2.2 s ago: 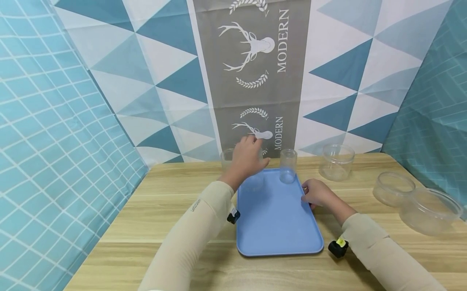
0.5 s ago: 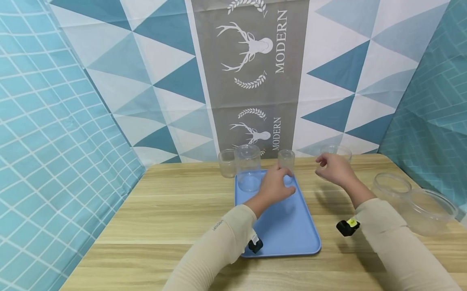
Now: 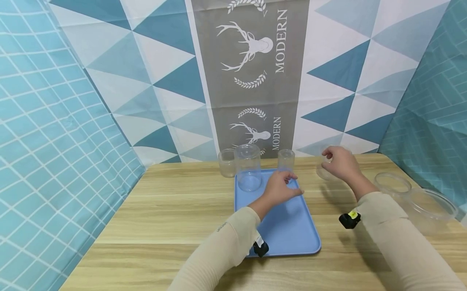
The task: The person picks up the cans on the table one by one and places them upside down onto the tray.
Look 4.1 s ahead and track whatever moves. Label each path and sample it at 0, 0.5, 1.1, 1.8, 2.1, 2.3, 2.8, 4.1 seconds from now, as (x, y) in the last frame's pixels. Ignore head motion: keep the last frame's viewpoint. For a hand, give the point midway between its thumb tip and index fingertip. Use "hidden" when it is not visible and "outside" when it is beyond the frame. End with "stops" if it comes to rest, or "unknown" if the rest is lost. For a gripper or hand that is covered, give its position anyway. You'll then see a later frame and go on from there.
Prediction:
left hand: (298, 186) (304, 189) (307, 190) (311, 189) (312, 189) (313, 189) (312, 187) (303, 181)
right hand: (321, 159) (325, 157) (324, 152) (325, 152) (326, 152) (328, 152) (329, 155) (325, 158)

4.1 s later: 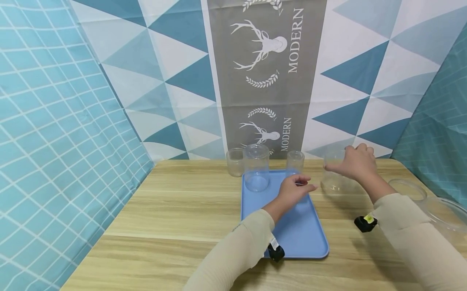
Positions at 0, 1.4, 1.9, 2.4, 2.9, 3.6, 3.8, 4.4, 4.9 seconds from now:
wide clear plastic jar: (339, 171) (329, 170) (324, 172) (313, 178) (301, 180) (286, 179) (281, 178) (277, 187) (270, 197)
left hand: (313, 184) (298, 179) (292, 177) (281, 174) (278, 175) (270, 171) (266, 169) (269, 176) (269, 187)
right hand: (336, 161) (331, 161) (330, 163) (322, 167) (312, 170) (309, 176) (312, 175) (312, 187) (309, 196)

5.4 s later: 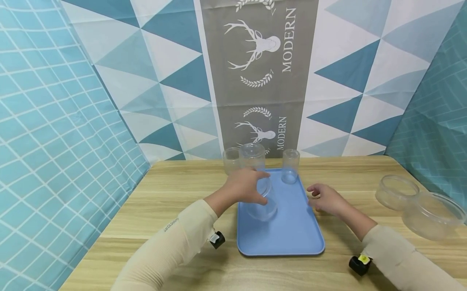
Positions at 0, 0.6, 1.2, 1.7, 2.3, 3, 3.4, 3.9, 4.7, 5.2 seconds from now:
left hand: (265, 189) (265, 192) (265, 191) (266, 191) (263, 188) (255, 186) (245, 180) (226, 176) (219, 170) (223, 165)
right hand: (306, 198) (304, 202) (305, 203) (305, 203) (306, 204) (303, 194) (298, 192) (295, 193) (287, 189) (283, 186)

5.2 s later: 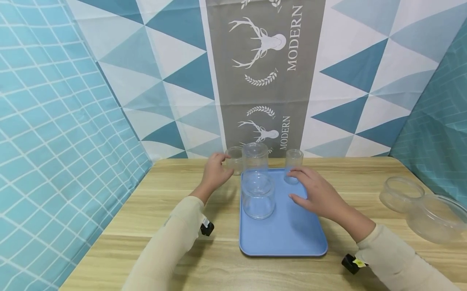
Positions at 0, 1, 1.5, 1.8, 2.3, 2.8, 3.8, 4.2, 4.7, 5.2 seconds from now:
clear plastic jar with white sticker: (234, 161) (235, 161) (236, 160) (236, 160) (234, 159) (227, 158) (216, 157) (219, 157) (225, 159) (233, 159)
left hand: (226, 164) (230, 157) (234, 156) (233, 156) (232, 156) (224, 155) (210, 155) (210, 155) (216, 157) (224, 157)
right hand: (286, 187) (280, 182) (277, 181) (274, 181) (271, 181) (265, 179) (249, 175) (244, 172) (248, 167) (253, 160)

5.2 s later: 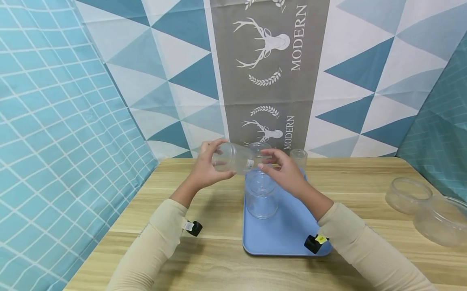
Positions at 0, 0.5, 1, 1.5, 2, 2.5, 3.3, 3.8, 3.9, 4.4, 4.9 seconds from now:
clear plastic jar with white sticker: (236, 158) (246, 160) (257, 160) (265, 162) (274, 159) (288, 157) (313, 161) (324, 164) (325, 164) (329, 168) (327, 173)
left hand: (227, 157) (239, 160) (250, 160) (261, 159) (263, 158) (259, 158) (245, 167) (235, 173) (233, 175) (233, 188) (236, 197)
right hand: (256, 159) (262, 156) (267, 153) (274, 151) (284, 151) (297, 149) (321, 152) (335, 154) (336, 154) (341, 158) (334, 161)

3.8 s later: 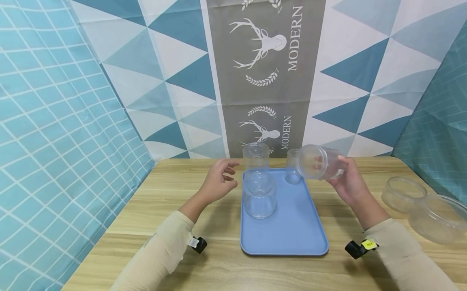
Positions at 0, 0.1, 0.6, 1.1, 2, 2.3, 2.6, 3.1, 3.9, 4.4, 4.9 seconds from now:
clear plastic jar with white sticker: (321, 163) (322, 164) (326, 168) (324, 172) (312, 182) (305, 184) (300, 186) (297, 188) stops
left hand: (232, 173) (231, 175) (231, 189) (234, 197) (238, 207) stops
right hand: (332, 154) (333, 154) (337, 158) (331, 160) (316, 169) (308, 172) (299, 174) (290, 178) (285, 184) stops

